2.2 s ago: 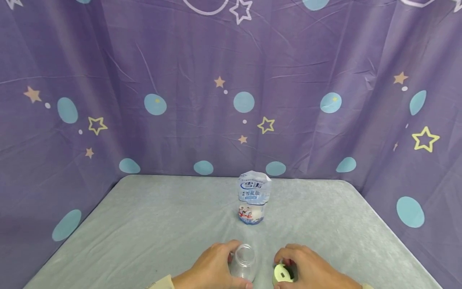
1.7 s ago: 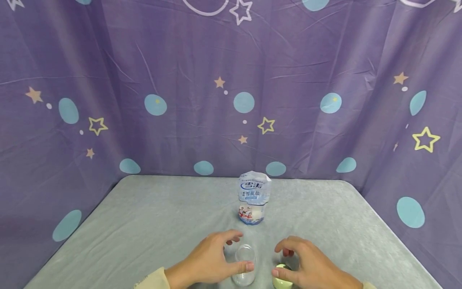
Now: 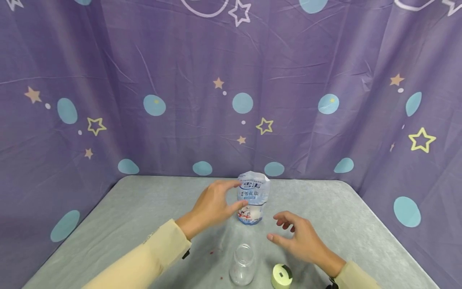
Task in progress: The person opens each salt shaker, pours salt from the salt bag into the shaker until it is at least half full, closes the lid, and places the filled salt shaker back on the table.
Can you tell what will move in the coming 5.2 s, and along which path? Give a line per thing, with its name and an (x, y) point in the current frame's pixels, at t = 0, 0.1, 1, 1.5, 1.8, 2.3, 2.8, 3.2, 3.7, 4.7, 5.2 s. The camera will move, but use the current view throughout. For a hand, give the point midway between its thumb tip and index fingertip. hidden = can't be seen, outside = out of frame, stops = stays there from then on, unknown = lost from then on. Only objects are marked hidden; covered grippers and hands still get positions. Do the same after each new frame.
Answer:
blue and white salt bag: (252, 198) (252, 198) (252, 198) (252, 198) (252, 198) (252, 199) (253, 199) (253, 201) (256, 203) (263, 206) (268, 209)
left hand: (240, 193) (240, 191) (243, 180) (242, 179) (243, 178) (246, 178) (246, 178) (245, 183) (248, 183) (246, 188) (245, 195)
right hand: (265, 227) (265, 225) (260, 214) (259, 212) (257, 211) (253, 215) (251, 216) (252, 217) (254, 215) (269, 219) (277, 222)

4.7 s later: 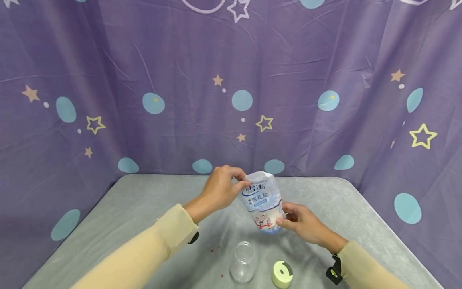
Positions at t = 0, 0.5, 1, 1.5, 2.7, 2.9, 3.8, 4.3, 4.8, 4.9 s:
blue and white salt bag: (263, 203) (268, 206) (271, 210) (272, 214) (275, 220) (275, 221) (275, 225) stops
left hand: (245, 186) (244, 193) (241, 201) (240, 207) (235, 221) (234, 223) (230, 232) (235, 235) stops
right hand: (269, 217) (277, 220) (283, 222) (286, 224) (294, 223) (294, 223) (295, 221) (295, 218) stops

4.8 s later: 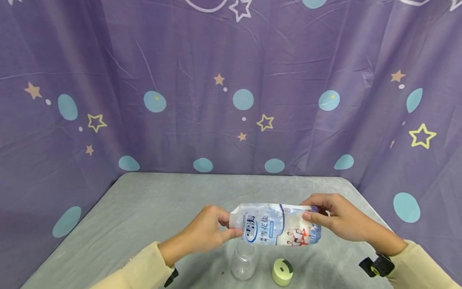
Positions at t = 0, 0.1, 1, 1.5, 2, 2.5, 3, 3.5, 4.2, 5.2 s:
blue and white salt bag: (275, 224) (275, 224) (273, 223) (271, 223) (270, 223) (268, 223) (267, 223) stops
right hand: (296, 215) (296, 215) (292, 209) (291, 208) (289, 207) (287, 206) (285, 206) (284, 206) (283, 206) (280, 205)

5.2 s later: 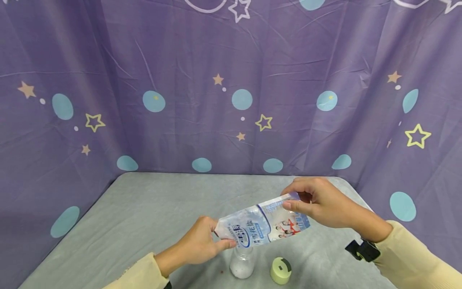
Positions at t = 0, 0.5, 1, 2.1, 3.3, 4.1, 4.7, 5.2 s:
right hand: (278, 204) (277, 203) (275, 203) (271, 201) (270, 201) stops

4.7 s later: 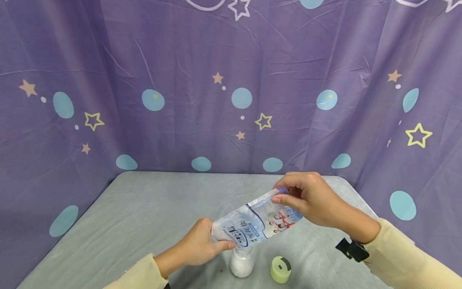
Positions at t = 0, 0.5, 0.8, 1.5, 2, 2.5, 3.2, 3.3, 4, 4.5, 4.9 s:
blue and white salt bag: (257, 220) (256, 221) (256, 221) (257, 221) (257, 221) (261, 221) (266, 221) (266, 221) (269, 219) (268, 216) (264, 214)
left hand: (230, 244) (231, 245) (231, 246) (232, 246) (231, 245) (229, 245) (229, 239) (229, 238) (229, 229) (228, 218) (230, 208)
right hand: (268, 199) (267, 199) (266, 198) (266, 198) (268, 199) (273, 199) (285, 205) (287, 206) (292, 210) (290, 213) (285, 216)

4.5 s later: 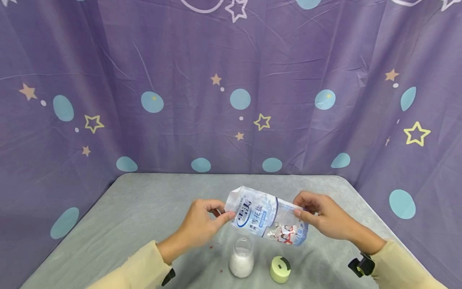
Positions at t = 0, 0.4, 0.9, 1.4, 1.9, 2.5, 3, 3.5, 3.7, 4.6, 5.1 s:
blue and white salt bag: (267, 216) (262, 214) (259, 212) (257, 212) (255, 212) (256, 212) stops
left hand: (227, 218) (229, 208) (230, 201) (232, 197) (237, 192) (245, 189) (248, 188) (250, 187) (251, 187) (225, 200) (222, 210)
right hand: (289, 213) (284, 216) (277, 220) (271, 223) (268, 226) (267, 225) (266, 226) (267, 227) (267, 227) (272, 228) (272, 230)

